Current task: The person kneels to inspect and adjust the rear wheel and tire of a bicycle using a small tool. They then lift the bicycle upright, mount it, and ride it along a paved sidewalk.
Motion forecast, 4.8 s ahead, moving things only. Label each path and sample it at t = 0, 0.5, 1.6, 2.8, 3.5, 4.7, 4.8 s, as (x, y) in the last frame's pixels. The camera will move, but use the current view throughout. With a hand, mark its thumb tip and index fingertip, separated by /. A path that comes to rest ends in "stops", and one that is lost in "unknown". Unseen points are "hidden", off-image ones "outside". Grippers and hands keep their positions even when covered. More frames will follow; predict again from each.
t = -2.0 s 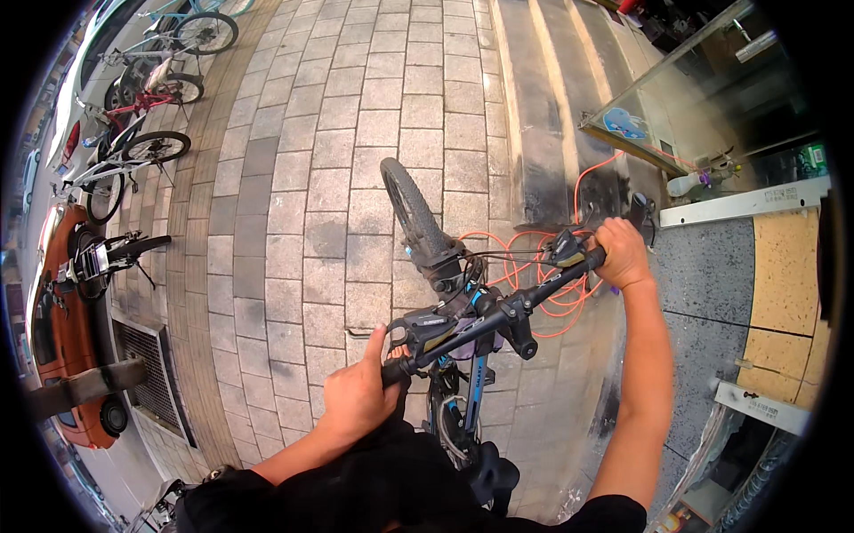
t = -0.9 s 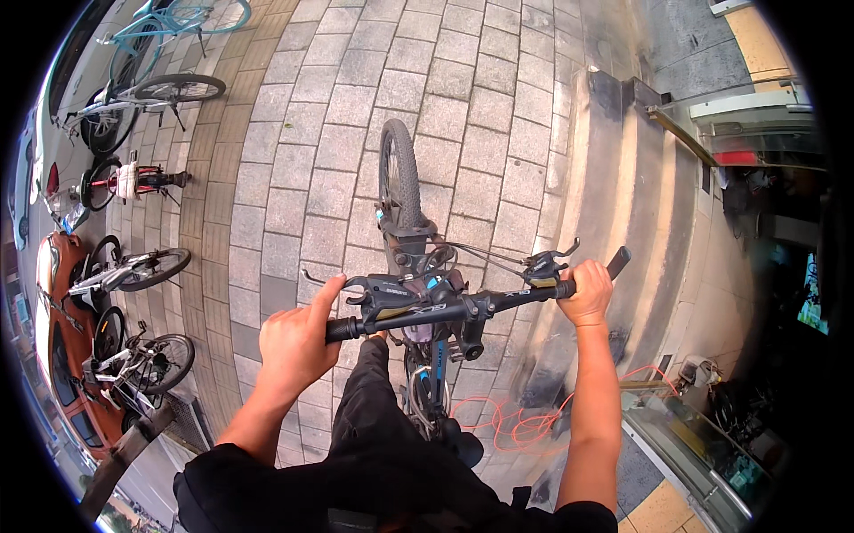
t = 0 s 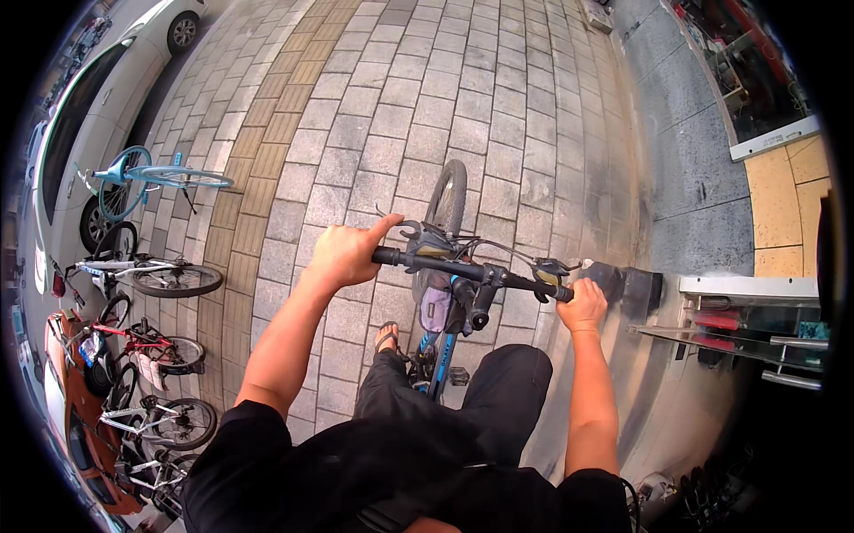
black and blue bicycle: (451, 298) (466, 84) outside outside outside outside outside
left hand: (372, 259)/(398, 218) (403, 27)/(420, 12) outside outside outside outside outside
right hand: (567, 291)/(572, 292) (550, 86)/(555, 85) outside outside outside outside outside

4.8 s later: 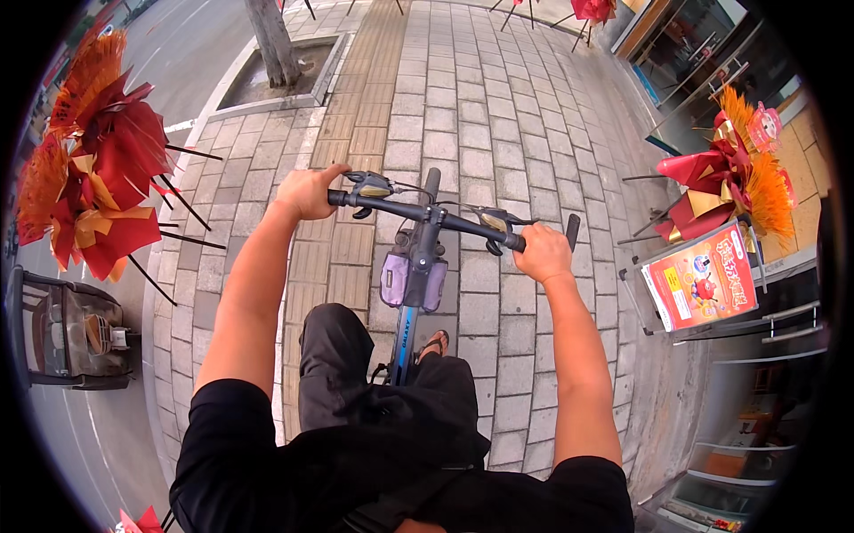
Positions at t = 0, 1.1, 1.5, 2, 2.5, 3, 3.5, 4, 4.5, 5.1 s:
black and blue bicycle: (418, 274) outside outside outside outside outside outside outside outside outside
left hand: (330, 203)/(344, 172) outside outside outside outside outside outside outside outside outside
right hand: (519, 249)/(527, 242) outside outside outside outside outside outside outside outside outside

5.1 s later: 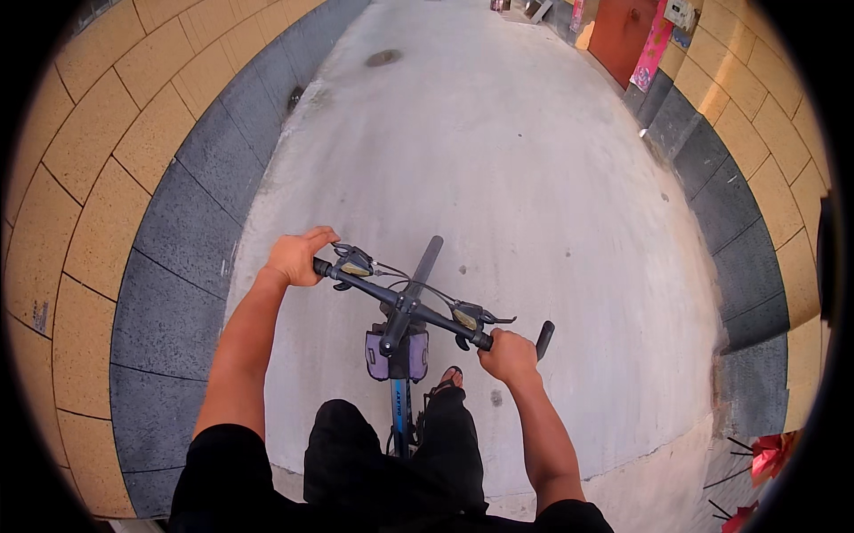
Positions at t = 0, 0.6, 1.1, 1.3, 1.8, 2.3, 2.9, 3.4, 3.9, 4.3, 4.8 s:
black and blue bicycle: (399, 349) (508, 112) (504, 42) (496, 27) (469, 1) outside outside outside outside stops
left hand: (321, 268)/(333, 239) (446, 84)/(449, 70) (465, 25)/(467, 19) (461, 13)/(463, 7) outside outside outside outside stops
right hand: (488, 347)/(496, 345) (562, 102)/(564, 105) (543, 42)/(545, 43) (530, 27)/(532, 27) outside outside outside outside outside outside outside

